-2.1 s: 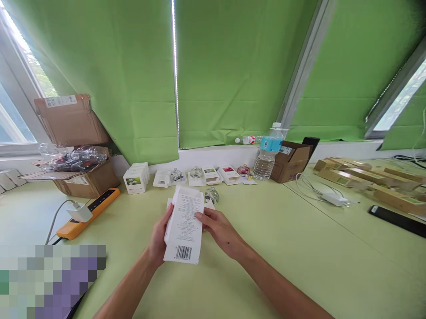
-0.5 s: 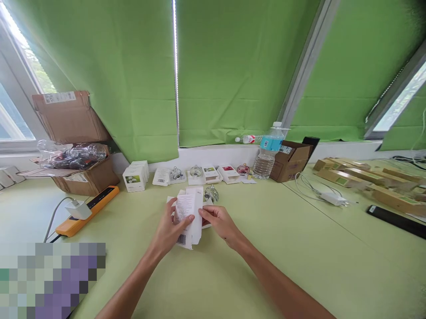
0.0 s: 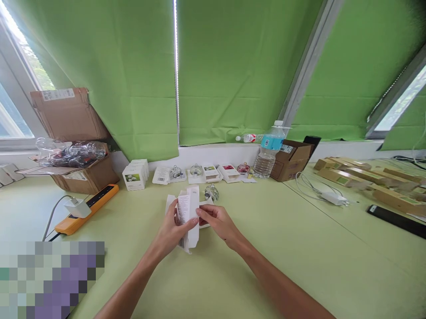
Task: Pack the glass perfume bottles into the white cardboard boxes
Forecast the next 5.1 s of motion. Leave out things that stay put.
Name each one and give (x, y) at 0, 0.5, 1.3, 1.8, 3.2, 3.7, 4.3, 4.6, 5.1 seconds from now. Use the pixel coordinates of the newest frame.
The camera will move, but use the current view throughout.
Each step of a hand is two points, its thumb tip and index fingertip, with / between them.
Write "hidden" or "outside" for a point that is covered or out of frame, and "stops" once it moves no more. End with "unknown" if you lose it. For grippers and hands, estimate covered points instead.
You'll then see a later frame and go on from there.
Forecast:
white perfume box with flower picture: (188, 219) (188, 218) (192, 212) (191, 210) (189, 210) stops
left hand: (197, 217)/(185, 200) (193, 212)/(182, 199) (181, 203)/(187, 205) (187, 207)/(180, 199) (185, 208)/(184, 200) (183, 205)/(182, 200) (184, 205)/(181, 199) (186, 207)/(181, 195) (183, 204)/(184, 198)
right hand: (199, 210)/(193, 214) (199, 209)/(191, 210) (198, 210)/(192, 213) (200, 207)/(194, 208) (200, 210)/(193, 208) (202, 206)/(194, 206) (203, 205)/(196, 204) (204, 204)/(199, 197) (202, 209)/(197, 198)

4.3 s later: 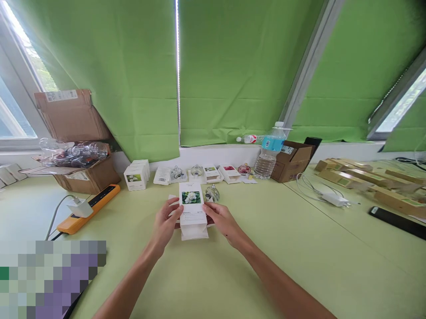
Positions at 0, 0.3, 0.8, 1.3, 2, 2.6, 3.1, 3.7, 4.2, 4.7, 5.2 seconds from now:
left hand: (185, 205)/(182, 199) (187, 207)/(182, 195) (184, 204)/(185, 198) (182, 204)/(183, 200) (181, 211)/(185, 198) (181, 217)/(185, 198) (182, 217)/(184, 198) (184, 217)/(185, 199) stops
right hand: (204, 205)/(196, 205) (205, 204)/(200, 197) (203, 209)/(198, 199) (203, 210)/(198, 198) (205, 211)/(200, 196) (205, 215)/(200, 196) (205, 216)/(200, 196) (204, 219)/(200, 197) stops

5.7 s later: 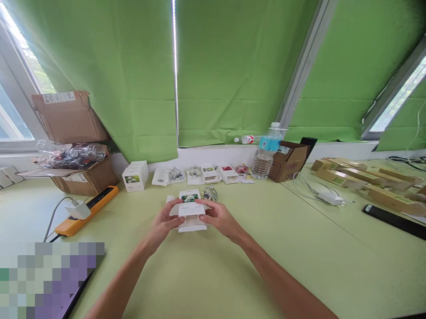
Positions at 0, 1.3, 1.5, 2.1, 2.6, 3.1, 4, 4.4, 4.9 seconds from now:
left hand: (186, 217)/(185, 201) (192, 230)/(190, 202) (193, 228)/(190, 201) (192, 225)/(190, 201) (189, 223)/(187, 199) (190, 225)/(187, 199) (188, 214)/(187, 200) stops
right hand: (201, 217)/(197, 201) (201, 215)/(197, 200) (201, 216)/(197, 201) (201, 217)/(196, 201) (198, 227)/(194, 201) (198, 224)/(193, 203) (199, 216)/(195, 202) stops

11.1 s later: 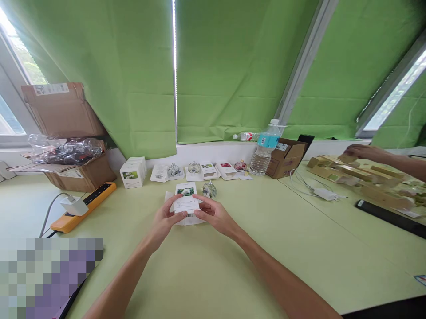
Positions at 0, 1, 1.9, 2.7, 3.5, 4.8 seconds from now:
white perfume box with flower picture: (186, 200) (187, 201) (187, 201) (186, 201) (185, 204) (156, 193)
left hand: (186, 211)/(183, 195) (189, 211)/(185, 196) (190, 210)/(185, 196) (182, 203)/(181, 195) (182, 203)/(179, 197) (155, 190)/(150, 187)
right hand: (198, 212)/(193, 196) (196, 212)/(192, 200) (197, 209)/(193, 200) (194, 214)/(190, 202) (196, 213)/(190, 201) (197, 210)/(192, 207)

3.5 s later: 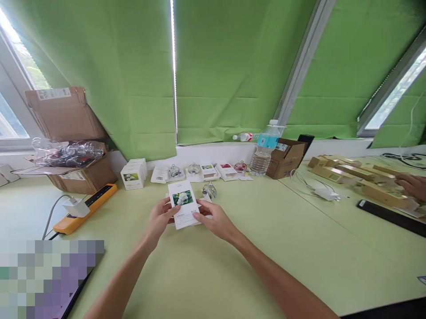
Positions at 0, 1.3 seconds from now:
white perfume box with flower picture: (184, 206) (157, 194)
left hand: (182, 204)/(179, 198) (155, 192)/(151, 189)

